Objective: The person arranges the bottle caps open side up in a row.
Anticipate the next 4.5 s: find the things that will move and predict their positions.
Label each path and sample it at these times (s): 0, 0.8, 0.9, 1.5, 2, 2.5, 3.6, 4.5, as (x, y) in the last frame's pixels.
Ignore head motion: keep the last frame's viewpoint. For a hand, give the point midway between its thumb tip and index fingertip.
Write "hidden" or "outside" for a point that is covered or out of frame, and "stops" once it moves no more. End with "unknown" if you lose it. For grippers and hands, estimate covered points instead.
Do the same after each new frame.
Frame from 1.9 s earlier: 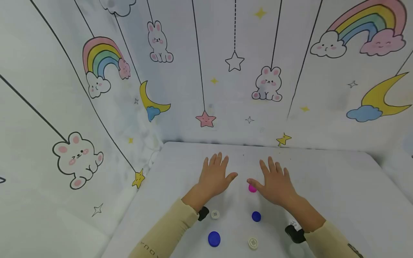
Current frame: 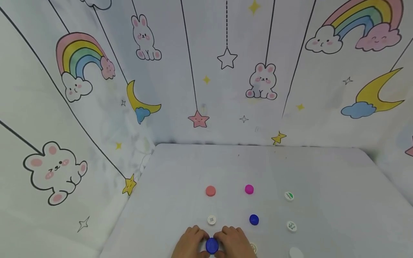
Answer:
large blue bottle cap: (212, 246) (211, 237) (211, 237) (209, 241) (211, 243) (210, 246) stops
left hand: (210, 249) (210, 240) (210, 238) (210, 238) (210, 244) (209, 250) (211, 248) (239, 249)
right hand: (216, 249) (214, 241) (213, 241) (211, 243) (213, 246) (212, 249) (217, 250) (252, 249)

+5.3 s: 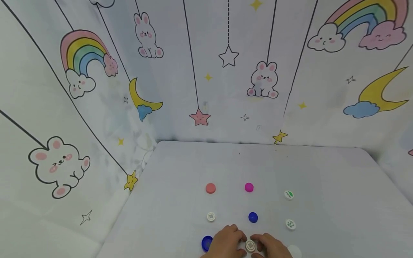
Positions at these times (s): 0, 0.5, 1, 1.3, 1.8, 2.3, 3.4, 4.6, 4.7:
cream and gold bottle cap: (251, 246) (251, 245) (253, 240) (252, 238) (252, 235) (253, 236) (252, 243) stops
left hand: (248, 249) (250, 248) (254, 243) (252, 241) (252, 236) (252, 235) (252, 247) stops
right hand: (252, 249) (252, 250) (255, 244) (254, 241) (254, 237) (255, 234) (254, 246) stops

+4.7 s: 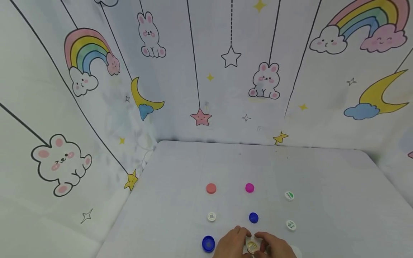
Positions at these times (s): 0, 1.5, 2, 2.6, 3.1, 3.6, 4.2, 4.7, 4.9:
large plain white bottle cap: (296, 252) (296, 252) (295, 253) (298, 251) (299, 248) (298, 242) (299, 238) stops
left hand: (254, 248) (289, 255) (291, 255) (293, 253) (297, 250) (297, 247) (299, 241) (296, 233) (296, 234)
right hand: (256, 247) (297, 256) (295, 257) (298, 255) (301, 252) (301, 248) (305, 240) (303, 239) (299, 242)

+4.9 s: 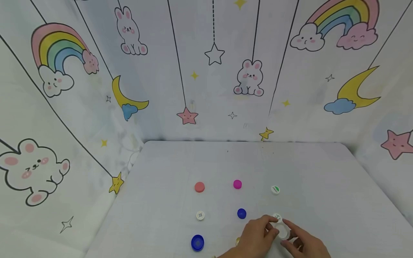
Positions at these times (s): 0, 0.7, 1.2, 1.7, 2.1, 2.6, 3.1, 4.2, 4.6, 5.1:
large plain white bottle cap: (282, 231) (281, 242) (281, 245) stops
left hand: (281, 227) (280, 245) (280, 248) (280, 249) (279, 241) (275, 223) (275, 215) (277, 219) (277, 221) (279, 218)
right hand: (285, 234) (283, 245) (282, 249) (281, 249) (283, 241) (283, 227) (281, 221) stops

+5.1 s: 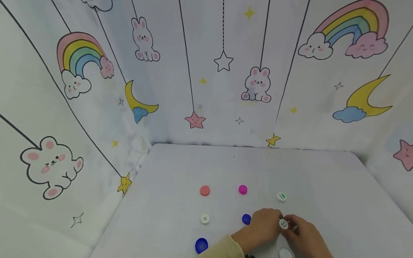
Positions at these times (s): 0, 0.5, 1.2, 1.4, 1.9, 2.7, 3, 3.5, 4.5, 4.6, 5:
white bottle cap with dark green lettering: (283, 224) (285, 216) (286, 214) (288, 214) (289, 214) (289, 216) (286, 219) (284, 223) (284, 224) (284, 225) hidden
left hand: (286, 225) (285, 217) (287, 215) (287, 214) (288, 211) (289, 216) (286, 219) (284, 224) (284, 223) (282, 221) (273, 218)
right hand: (285, 227) (288, 220) (291, 216) (292, 215) (291, 217) (291, 218) (289, 221) (289, 226) (289, 227) (288, 226) (281, 222)

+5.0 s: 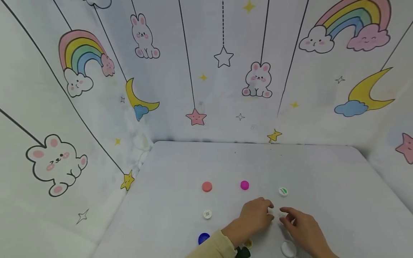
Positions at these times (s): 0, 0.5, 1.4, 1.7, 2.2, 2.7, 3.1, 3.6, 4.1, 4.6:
small blue bottle cap: (249, 213) (249, 213) (249, 214) (249, 213) (249, 213) (249, 210) (250, 207) (251, 205) (251, 207) (250, 208)
left hand: (275, 213) (258, 212) (248, 215) (248, 215) (249, 215) (249, 212) (250, 209) (251, 206) stops
right hand: (283, 216) (271, 217) (254, 216) (252, 216) (253, 217) (252, 213) (253, 209) (255, 207) (254, 207) (251, 209)

